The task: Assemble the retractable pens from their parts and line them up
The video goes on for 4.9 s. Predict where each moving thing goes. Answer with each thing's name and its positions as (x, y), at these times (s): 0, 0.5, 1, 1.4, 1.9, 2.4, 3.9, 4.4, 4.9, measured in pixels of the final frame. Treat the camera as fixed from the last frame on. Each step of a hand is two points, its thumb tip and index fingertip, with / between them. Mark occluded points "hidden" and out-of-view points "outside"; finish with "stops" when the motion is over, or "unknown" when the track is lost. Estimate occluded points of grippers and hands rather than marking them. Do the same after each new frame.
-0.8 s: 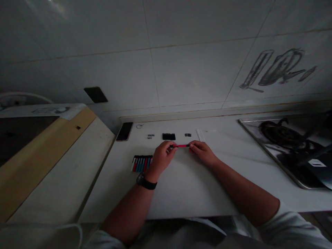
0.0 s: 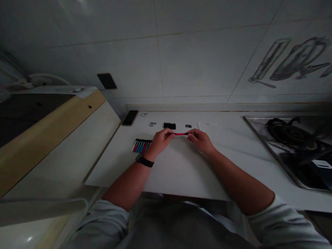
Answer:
red pen barrel with black clicker: (178, 134) (178, 134) (178, 135) (179, 135) (179, 136) (177, 135) (155, 143) (153, 149) (152, 147)
black pen grip section: (187, 133) (187, 135) (186, 136) (187, 137) (187, 138) (191, 138) (196, 138) (196, 139) (188, 141)
left hand: (174, 136)/(174, 135) (173, 135)/(173, 134) (173, 136)/(173, 135) (173, 136)/(174, 135) (174, 137)/(174, 136) (172, 134)/(173, 133) (157, 138)/(158, 136) (157, 144)/(156, 142) (163, 138)/(162, 136)
right hand: (188, 135)/(187, 135) (187, 136)/(188, 135) (187, 136)/(187, 137) (186, 138)/(187, 137) (185, 140)/(185, 138) (188, 139)/(187, 140) (193, 140)/(191, 140) (192, 140)/(190, 141) (187, 136)/(189, 138)

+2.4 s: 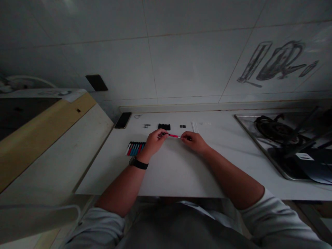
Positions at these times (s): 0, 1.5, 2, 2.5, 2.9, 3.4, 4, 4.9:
red pen barrel with black clicker: (172, 136) (149, 145) (148, 151) stops
black pen grip section: (186, 138) (191, 138) (191, 139) (183, 142) (177, 140) (171, 141) stops
thin white ink refill: (179, 137) (182, 139) (181, 139) (183, 132) (182, 134) (183, 134) (202, 124) (196, 128)
left hand: (167, 135)/(167, 134) (152, 140)/(152, 138) (152, 145)/(151, 144) (158, 140)/(157, 137) (176, 145)/(174, 141) (171, 144)/(174, 141) stops
right hand: (182, 139)/(182, 140) (188, 140)/(186, 140) (187, 140)/(185, 141) (182, 137)/(184, 138) (179, 138)/(181, 138) (182, 135)/(183, 136) (202, 123)/(201, 122) (196, 129)/(194, 129)

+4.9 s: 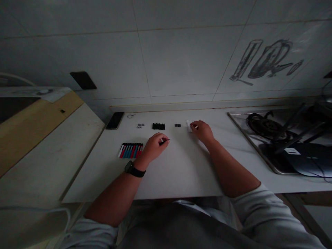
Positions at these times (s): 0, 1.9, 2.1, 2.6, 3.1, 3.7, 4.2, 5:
black pen grip section: (163, 142) (160, 140) (160, 141) (164, 141) (170, 135) stops
small silver pen tip: hidden hidden hidden hidden (165, 136) (164, 136) (164, 136) (142, 123)
left hand: (167, 141)/(167, 142) (165, 140)/(165, 139) (165, 140)/(165, 140) (167, 143)/(168, 134) (164, 138)/(165, 136) (164, 136)/(164, 136) (164, 136)/(164, 137) (143, 123)/(144, 121)

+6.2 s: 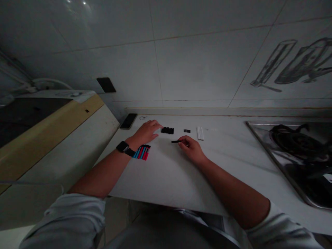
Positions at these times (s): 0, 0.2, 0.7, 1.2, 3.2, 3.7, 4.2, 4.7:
black pen grip section: (176, 141) (176, 142) (176, 135) (175, 129) stops
left hand: (157, 134)/(163, 129) (168, 144)/(177, 138) (176, 141)/(180, 132) (175, 134)/(177, 128) (212, 112)/(217, 109) (180, 129)/(184, 127) (171, 152)/(174, 150) (171, 154)/(175, 152)
right hand: (179, 144)/(178, 142) (179, 143)/(179, 142) (181, 140)/(181, 142) (182, 139)/(181, 141) (191, 133)/(189, 135) (190, 133)/(189, 135) (190, 135)/(190, 137) (187, 146)/(186, 148)

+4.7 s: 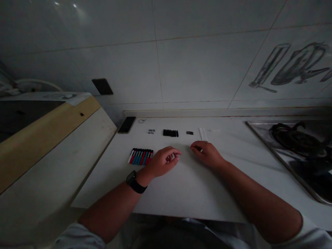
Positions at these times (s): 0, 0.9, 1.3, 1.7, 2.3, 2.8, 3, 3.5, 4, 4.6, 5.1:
red pen barrel with black clicker: (151, 156) (151, 156) (151, 156) (151, 156) (151, 156) (151, 156) (151, 156) (158, 160) (174, 158) (186, 145) (181, 149)
left hand: (177, 158)/(181, 156) (176, 158)/(178, 158) (176, 158)/(178, 159) (176, 158)/(178, 159) (175, 157)/(177, 157) (149, 148)/(153, 139) (151, 154)/(155, 142) (161, 158)/(156, 158) (174, 159)/(174, 158) (187, 148)/(186, 145) (182, 152)/(183, 150)
right hand: (192, 149)/(191, 151) (191, 150)/(189, 152) (192, 148)/(190, 150) (191, 149)/(190, 151) (191, 149)/(190, 151) (192, 149)/(190, 150) (192, 149)/(190, 151) (191, 150)/(189, 151) (183, 159)/(180, 153) (186, 154)/(183, 153) (192, 152)/(186, 145)

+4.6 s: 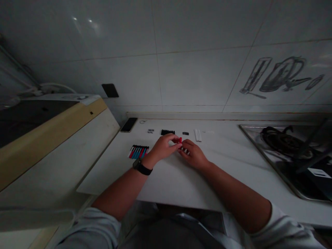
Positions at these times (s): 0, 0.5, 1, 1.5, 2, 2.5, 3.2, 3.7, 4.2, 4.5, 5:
red pen barrel with black clicker: (178, 140) (175, 145) (180, 146) (189, 144) (185, 157) (187, 161) stops
black pen grip section: (174, 133) (174, 133) (174, 133) (174, 133) (174, 133) (174, 133) (175, 134) (175, 135) (177, 141) stops
left hand: (181, 145)/(180, 142) (177, 149)/(177, 148) (181, 151)/(181, 150) (159, 133)/(160, 131) (153, 139)/(153, 130) (154, 139)/(156, 139) (165, 136)/(164, 136) (164, 135)/(163, 135) (168, 139)/(167, 138) (171, 142)/(170, 141) (173, 144)/(172, 142)
right hand: (179, 151)/(178, 149) (186, 149)/(181, 144) (181, 147)/(180, 147) (187, 145)/(186, 145) (185, 157)/(184, 158) (184, 149)/(183, 149) (181, 135)/(177, 134) (176, 136)/(175, 136) (179, 143)/(177, 142) (180, 144)/(177, 143) (182, 144)/(179, 142)

